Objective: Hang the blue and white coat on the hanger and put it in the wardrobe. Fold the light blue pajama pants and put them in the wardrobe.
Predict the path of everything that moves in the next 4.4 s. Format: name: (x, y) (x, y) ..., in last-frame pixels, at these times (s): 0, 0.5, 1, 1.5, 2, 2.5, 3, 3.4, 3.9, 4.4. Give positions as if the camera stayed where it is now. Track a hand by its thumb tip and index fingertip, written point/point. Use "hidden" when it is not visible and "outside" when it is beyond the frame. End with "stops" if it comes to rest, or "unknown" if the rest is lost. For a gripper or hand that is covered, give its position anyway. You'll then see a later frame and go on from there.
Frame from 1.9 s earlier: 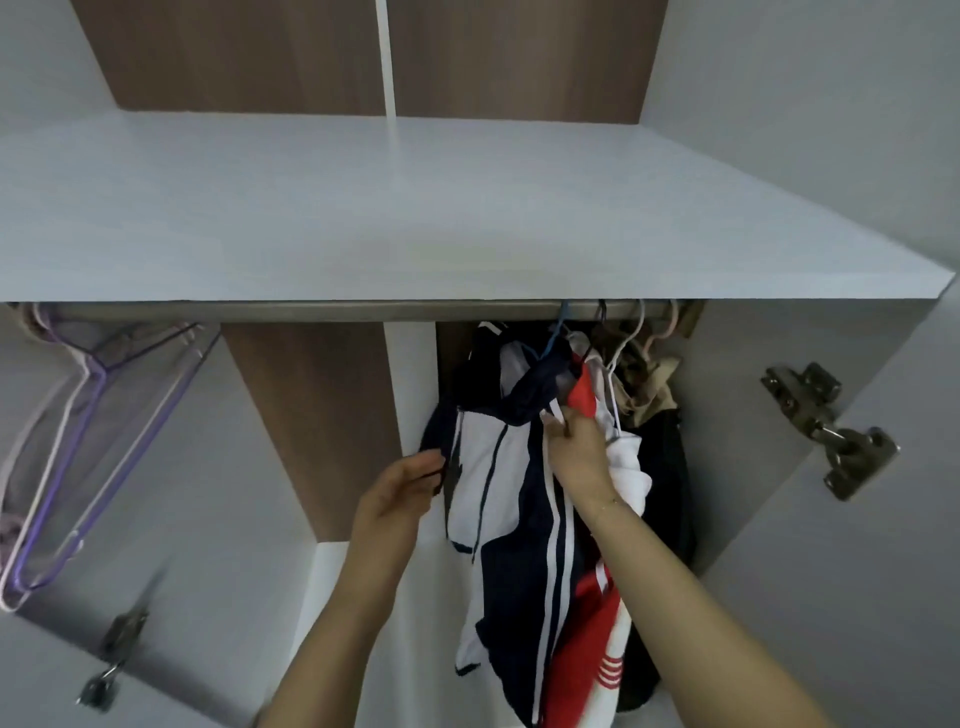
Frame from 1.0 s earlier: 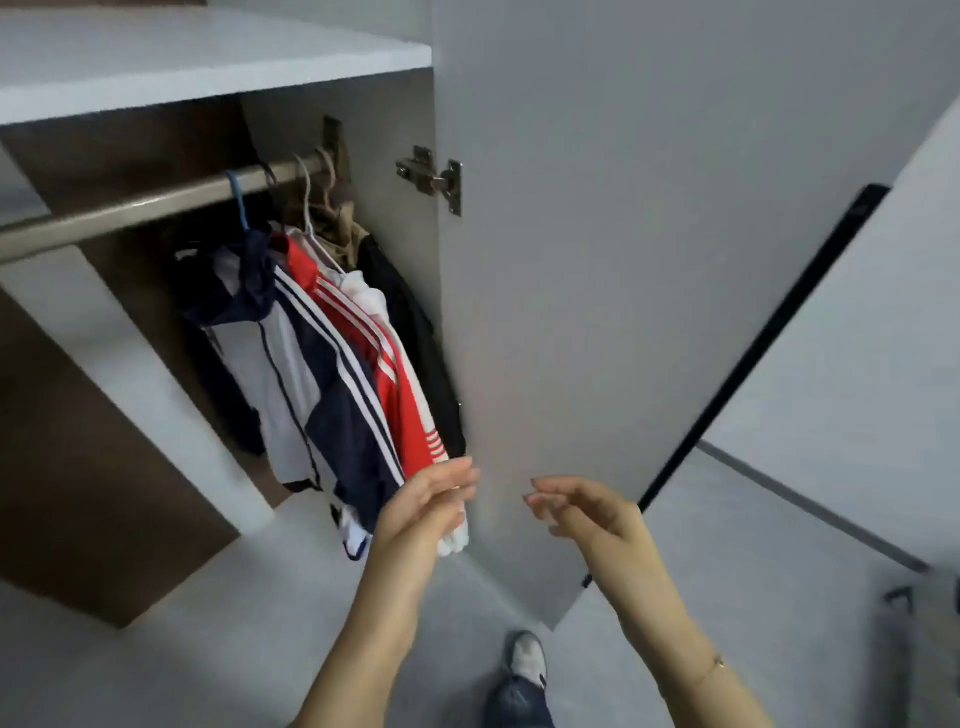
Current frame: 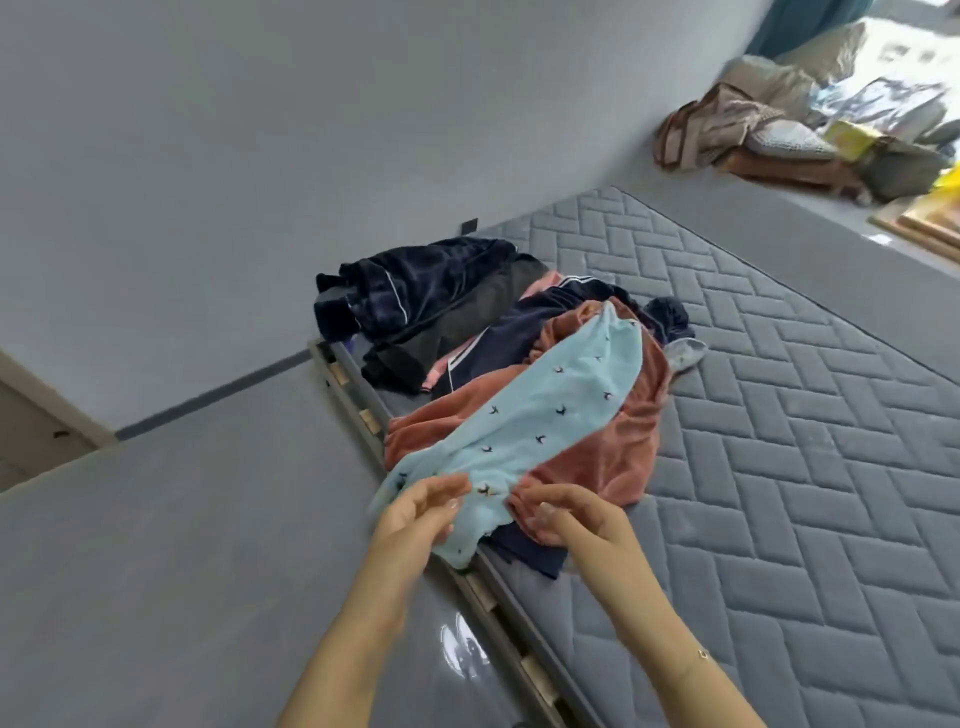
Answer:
light blue pajama pants: (525, 423) (525, 423) (525, 423) (549, 425) (618, 509) (618, 505) (572, 511) (592, 462) (613, 502) (636, 504)
left hand: (455, 507)/(471, 481) (503, 394)/(508, 381) (465, 440)/(448, 430) (500, 498)/(499, 487) (629, 606)/(621, 609) (606, 586)/(582, 573) (575, 565)/(570, 550) (573, 507)/(584, 488) (613, 565)/(598, 535) (598, 558)/(598, 553)
right hand: (542, 511)/(522, 501) (551, 395)/(541, 384) (489, 416)/(479, 410) (537, 451)/(525, 457) (634, 537)/(618, 535) (647, 497)/(641, 489) (603, 446)/(612, 438) (662, 416)/(657, 404) (711, 463)/(704, 461) (629, 525)/(616, 519)

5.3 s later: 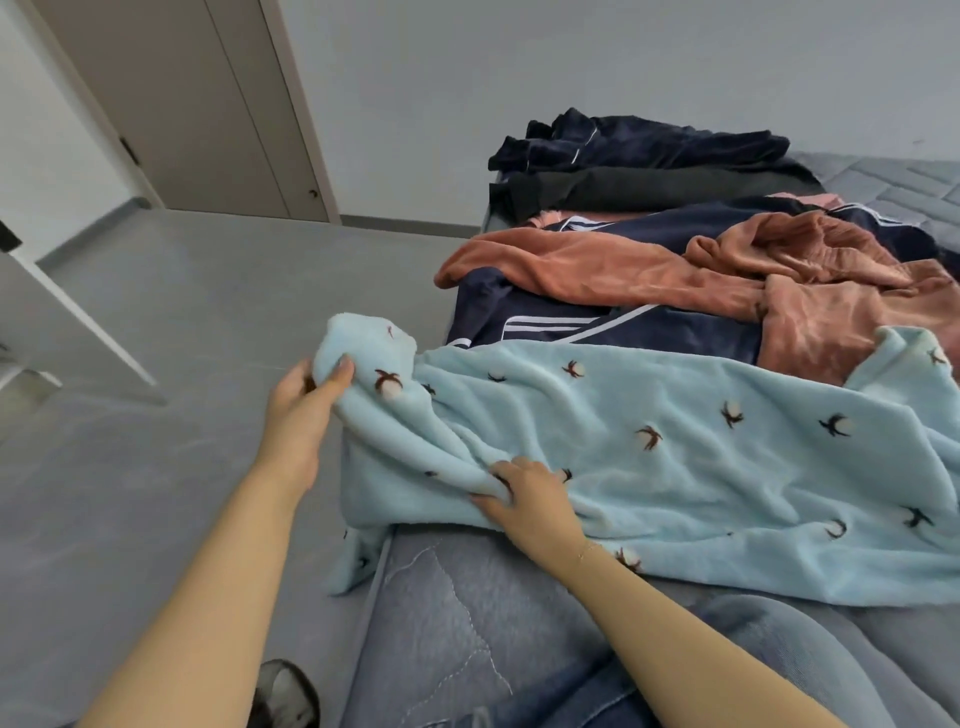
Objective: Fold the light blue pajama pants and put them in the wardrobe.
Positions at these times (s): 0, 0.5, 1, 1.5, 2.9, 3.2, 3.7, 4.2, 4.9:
light blue pajama pants: (645, 458) (672, 459) (638, 469) (603, 450) (623, 441) (616, 390) (638, 360) (681, 433) (716, 457)
left hand: (349, 357)/(351, 361) (390, 432)/(386, 472) (375, 507)/(381, 479) (345, 326)/(386, 326) (547, 510)/(543, 412) (544, 391)/(562, 374) (560, 415)/(572, 350) (564, 431)/(583, 436) (419, 484)/(378, 491)
right hand: (472, 490)/(488, 481) (543, 463)/(526, 453) (461, 527)/(464, 466) (385, 570)/(389, 559) (819, 483)/(863, 501) (822, 359)/(888, 330) (896, 390)/(917, 379) outside (605, 517)/(593, 465)

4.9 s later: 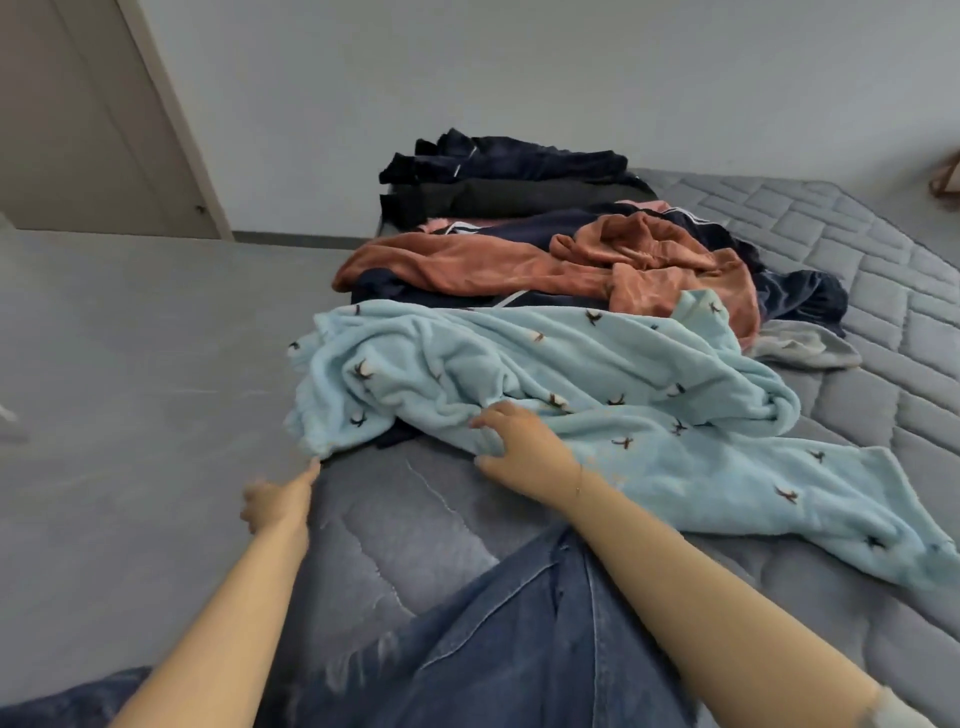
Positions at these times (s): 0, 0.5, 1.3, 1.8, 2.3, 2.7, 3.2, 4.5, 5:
light blue pajama pants: (562, 398) (548, 389) (542, 418) (506, 428) (536, 424) (542, 417) (535, 436) (562, 434) (595, 438)
left hand: (322, 462)/(283, 477) (269, 395)/(278, 394) (237, 440)/(229, 443) (392, 470)/(381, 443) (478, 535)/(491, 477) (483, 468)/(487, 467) (472, 530)/(499, 535) (553, 393)/(552, 398) (619, 467)/(619, 427)
right hand: (481, 457)/(471, 419) (499, 413)/(481, 389) (449, 477)/(446, 449) (597, 430)/(583, 428) (736, 493)/(704, 490) (822, 459)/(849, 482) (899, 537)/(949, 546) (817, 449)/(821, 456) (817, 506)/(834, 473)

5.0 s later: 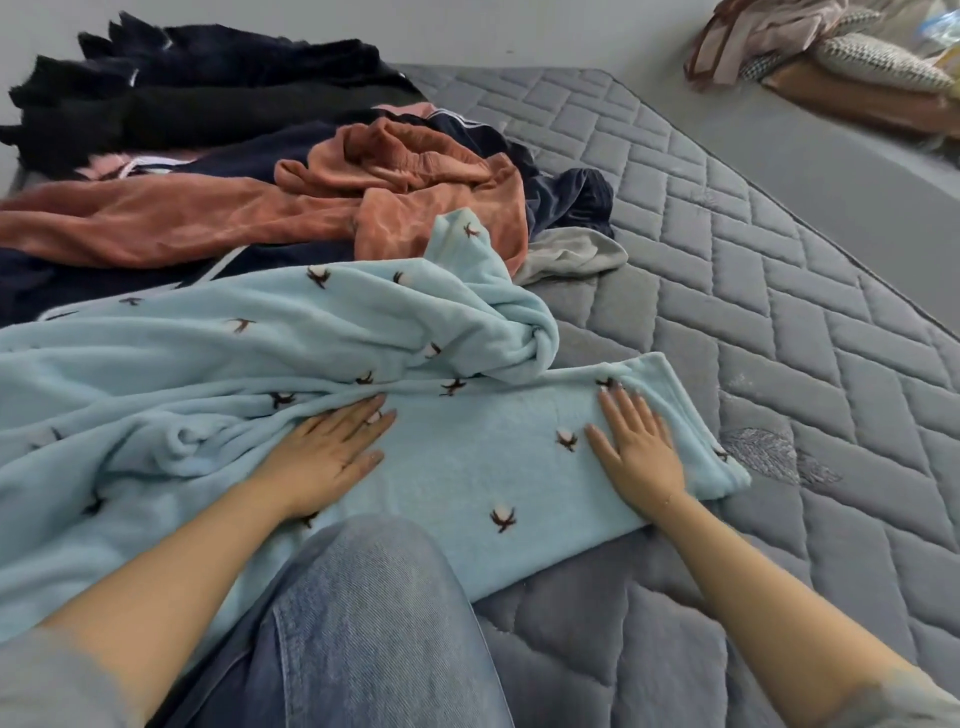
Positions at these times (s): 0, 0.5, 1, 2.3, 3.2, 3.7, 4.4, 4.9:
light blue pajama pants: (360, 420) (363, 422) (318, 420) (318, 426) (330, 451) (308, 465) (300, 471) (203, 541)
left hand: (382, 453)/(384, 400) (385, 452)/(393, 405) (243, 281)/(238, 261) (262, 386)/(261, 383) (289, 462)/(291, 472) (244, 508)/(254, 503) (186, 490)/(203, 484) outside
right hand: (591, 427)/(604, 386) (583, 418)/(594, 380) (466, 269)/(463, 250) (527, 293)/(515, 321) (618, 391)/(620, 394) (669, 471)/(705, 450) (616, 483)/(637, 478) (151, 451)/(125, 435)

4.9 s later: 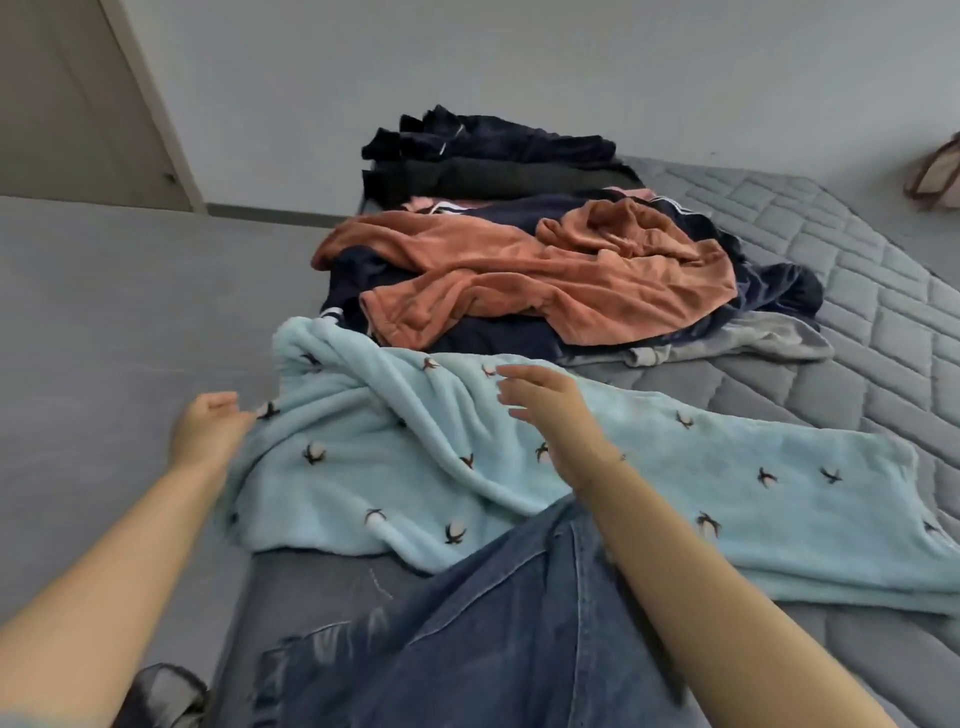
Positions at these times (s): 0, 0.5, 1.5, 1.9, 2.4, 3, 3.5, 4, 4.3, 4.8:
light blue pajama pants: (518, 458) (472, 446) (461, 447) (435, 437) (468, 436) (438, 440) (467, 455) (472, 444) (467, 465) (485, 467)
left hand: (257, 413)/(236, 400) (236, 496)/(245, 504) (295, 390)/(285, 391) (257, 365)/(240, 356) (271, 368)/(253, 378) (123, 406)/(150, 407) (190, 457)/(182, 456) (197, 545)/(176, 556) (288, 419)/(283, 400) (315, 383)/(321, 414)
right hand: (502, 389)/(492, 374) (318, 522)/(323, 503) (384, 356)/(398, 379) (388, 332)/(384, 339) (328, 505)/(304, 495) (314, 488)/(285, 462) (382, 531)/(369, 517) (365, 545)/(346, 555) (450, 397)/(447, 405) (454, 359)/(482, 398)

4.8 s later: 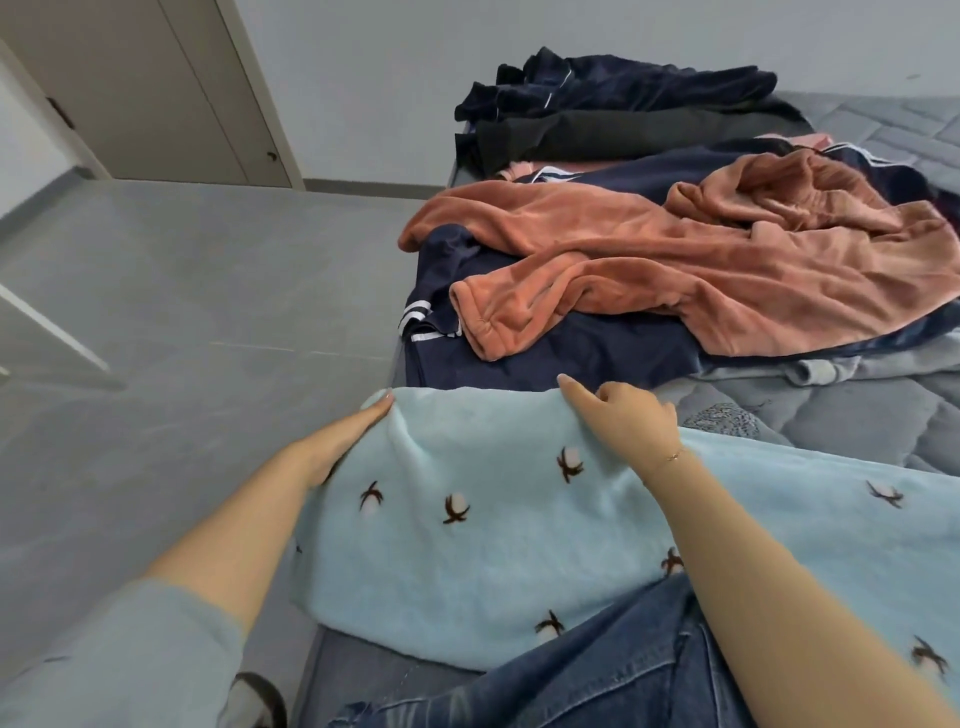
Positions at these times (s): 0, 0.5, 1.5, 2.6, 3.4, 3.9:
light blue pajama pants: (600, 518) (580, 504) (598, 503) (631, 511) (695, 517) (708, 512)
left hand: (400, 393)/(405, 424) (303, 347)/(297, 368) (540, 392)/(548, 346) (538, 381)/(541, 343) (581, 475)/(548, 418) (580, 482)/(550, 422)
right hand: (563, 374)/(596, 424) (557, 367)/(615, 398) (588, 400)/(621, 421) (632, 407)/(637, 377) outside outside

